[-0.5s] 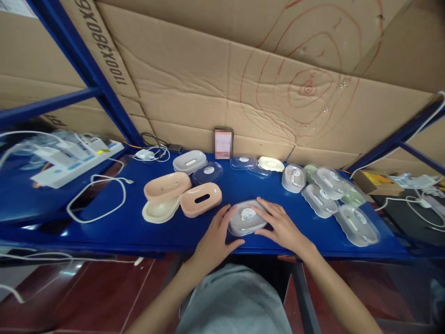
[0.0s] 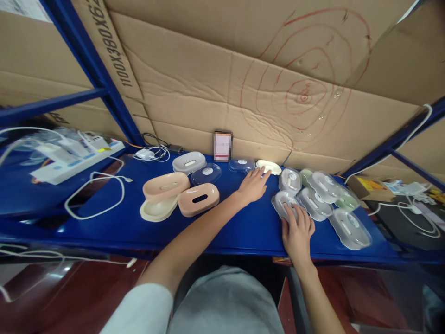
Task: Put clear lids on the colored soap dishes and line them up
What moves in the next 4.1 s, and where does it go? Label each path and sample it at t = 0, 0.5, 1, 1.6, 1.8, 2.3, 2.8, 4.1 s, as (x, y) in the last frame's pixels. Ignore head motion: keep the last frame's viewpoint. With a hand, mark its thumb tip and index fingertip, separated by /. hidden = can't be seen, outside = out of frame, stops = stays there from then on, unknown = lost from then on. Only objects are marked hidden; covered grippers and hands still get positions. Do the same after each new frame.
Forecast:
cream soap dish base: (268, 167) (252, 199) (233, 224) stops
clear lid: (241, 165) (241, 165) (240, 166) (254, 201) (243, 208) (254, 198) stops
left hand: (263, 186)/(268, 173) (249, 214)/(249, 212) (223, 239)/(220, 236) (221, 240)/(225, 218) (221, 238)/(223, 211) (223, 239)/(226, 231) (195, 216)/(195, 200) (199, 223)/(204, 213)
right hand: (285, 220)/(285, 204) (284, 221)/(288, 204) (243, 178)/(243, 166) (258, 212)/(256, 200) (254, 223)/(249, 210) (261, 217)/(255, 201) (250, 227)/(245, 218) (256, 215)/(259, 199)

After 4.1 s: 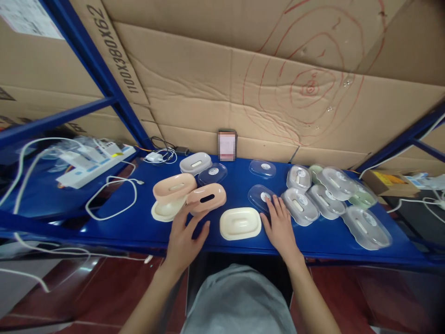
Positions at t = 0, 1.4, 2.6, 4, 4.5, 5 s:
pink soap dish: (207, 198) (235, 218) (256, 194) (270, 167) stops
pink soap dish: (175, 186) (175, 186) (175, 186) (177, 186) (232, 215) (237, 215)
cream soap dish base: (168, 209) (168, 209) (168, 209) (168, 209) (168, 209) (213, 230)
clear lid: (262, 197) (263, 198) (257, 191) (271, 165) stops
clear lid: (263, 169) (263, 169) (265, 169) (258, 204) (267, 201) (267, 201)
left hand: (207, 223)/(211, 213) (226, 233)/(227, 228) (263, 175)/(263, 166) (178, 200)/(178, 189) (217, 227)/(220, 218) (209, 242)/(210, 230)
right hand: (264, 214)/(266, 198) (262, 215)/(264, 200) (251, 232)/(242, 218) (258, 217)/(257, 202) (251, 230)/(241, 217) (254, 228)/(247, 220)

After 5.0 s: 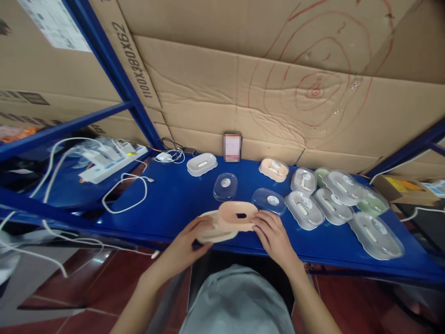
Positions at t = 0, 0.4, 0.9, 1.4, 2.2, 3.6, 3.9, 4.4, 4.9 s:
pink soap dish: (238, 215) (234, 223) (233, 222) (237, 221) (248, 210) (270, 182) stops
cream soap dish base: (215, 228) (233, 236) hidden hidden hidden hidden hidden hidden hidden
clear lid: (269, 201) (269, 201) (263, 205) (238, 217) (249, 206) (271, 179) stops
gray soap dish: (202, 164) (202, 164) (202, 164) (202, 164) (202, 164) (202, 164) (183, 178) (214, 205) (197, 193)
cream soap dish base: hidden hidden hidden hidden hidden (211, 300) (220, 274) (233, 236) (229, 219)
left hand: (210, 240)/(212, 228) (227, 244)/(234, 223) (225, 239)/(225, 215) (235, 239)/(231, 206) (238, 226)/(236, 198) (216, 219)/(220, 204) (193, 202)/(190, 187) (211, 217)/(210, 214) (211, 225)/(214, 211)
right hand: (255, 228)/(248, 221) (261, 226)/(247, 216) (263, 215)/(264, 203) (248, 236)/(237, 225) (258, 220)/(253, 205) (220, 305)/(210, 281) unknown

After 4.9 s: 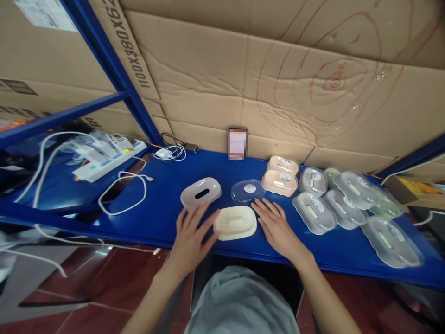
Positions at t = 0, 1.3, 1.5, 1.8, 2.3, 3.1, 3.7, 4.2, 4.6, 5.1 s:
pink soap dish: (280, 183) (280, 183) (280, 183) (280, 183) (280, 183) (280, 183) (280, 183) (280, 181) (240, 188) (234, 190)
clear lid: (281, 180) (281, 180) (281, 180) (281, 180) (281, 180) (281, 180) (281, 180) (282, 179) (243, 187) (237, 167)
clear lid: (248, 192) (248, 192) (248, 192) (248, 192) (276, 207) (248, 221) (248, 220) (198, 176) (204, 167) (210, 162)
gray soap dish: (201, 194) (221, 204) (240, 219) (239, 221) (238, 222) (248, 225) (248, 223) (198, 179) (204, 170) (210, 168)
cream soap dish base: (235, 223) (238, 225) (240, 235) hidden hidden hidden hidden hidden hidden hidden
left hand: (216, 229)/(219, 214) (206, 224)/(210, 214) (222, 235)/(231, 228) (224, 237)/(229, 230) (225, 237)/(228, 231) (236, 240)/(236, 216) (239, 237)/(240, 217) (196, 193)/(186, 179) (207, 179)/(201, 164) (214, 170)/(211, 161)
right hand: (261, 220)/(250, 205) (261, 244)/(257, 223) (261, 242)/(258, 222) (255, 239)/(245, 228) (279, 228)/(275, 211) (255, 241)/(247, 226) (255, 240)/(251, 221) (270, 197)/(276, 179) (243, 199)/(238, 185) (238, 200)/(234, 187)

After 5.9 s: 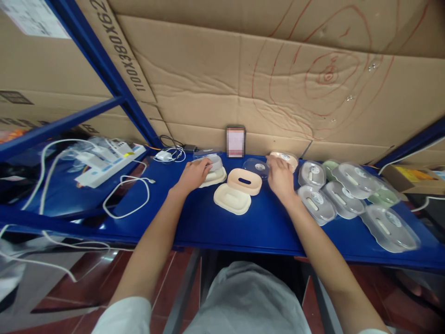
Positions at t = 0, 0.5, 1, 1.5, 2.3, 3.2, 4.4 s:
gray soap dish: (317, 205) (317, 205) (317, 205) (317, 205) (274, 191) (231, 164) (231, 164)
pink soap dish: (284, 161) (269, 167) (263, 168) (260, 153) stops
pink soap dish: (244, 181) (245, 194) (241, 189) (238, 185) (235, 185) (231, 184) (228, 187)
clear lid: (284, 159) (270, 164) (282, 159) (282, 159) (282, 159) (282, 159) hidden
gray soap dish: (312, 174) (312, 174) (312, 174) (312, 174) (312, 174) (303, 171) (286, 163)
clear lid: hidden hidden (311, 169) (311, 169) (311, 169) (303, 168) (301, 163)
left hand: (210, 166)/(212, 165) (246, 204)/(249, 189) (243, 200)/(242, 186) (236, 191)/(243, 176) (245, 199)/(249, 193) (247, 198)/(254, 191) (246, 195)/(249, 191)
right hand: (271, 169)/(265, 157) (267, 171)/(266, 162) (258, 177)/(259, 171) (290, 177)/(293, 166) (271, 207)/(270, 195) (297, 171)/(302, 165) (300, 169)/(296, 162)

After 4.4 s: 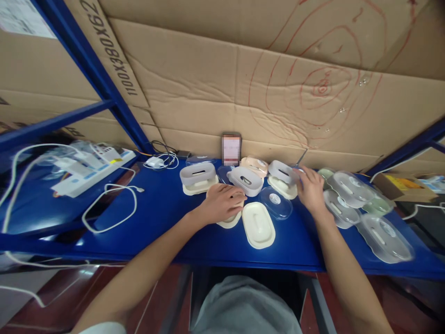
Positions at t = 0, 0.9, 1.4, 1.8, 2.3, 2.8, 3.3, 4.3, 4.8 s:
gray soap dish: (283, 173) hidden hidden (290, 181) stops
gray soap dish: (350, 189) (298, 177) (252, 173) (255, 177) (278, 166) (297, 170) stops
gray soap dish: (342, 210) (342, 210) (342, 210) (342, 210) (342, 210) (335, 208) (308, 195) (271, 165) (270, 176)
clear lid: (298, 173) (306, 176) (315, 179) stops
clear lid: (350, 186) (299, 173) (279, 170) (280, 170) hidden hidden hidden hidden hidden
clear lid: hidden hidden (341, 205) (341, 205) (341, 205) (336, 205) (308, 192) (291, 172) (283, 163)
left hand: (242, 205)/(246, 201) (271, 199)/(260, 161) (253, 182)/(242, 158) (259, 190)/(247, 160) (251, 188)/(246, 168) (279, 228)/(284, 219) (280, 219)/(273, 181) (261, 190)/(246, 158) (248, 183)/(244, 163)
right hand: (297, 179)/(293, 171) (302, 193)/(307, 169) (275, 178)/(279, 164) (262, 194)/(255, 183) (283, 175)/(278, 165) (331, 212)/(339, 202) (311, 211)/(318, 191) (272, 176)/(266, 167) (295, 185)/(292, 171)

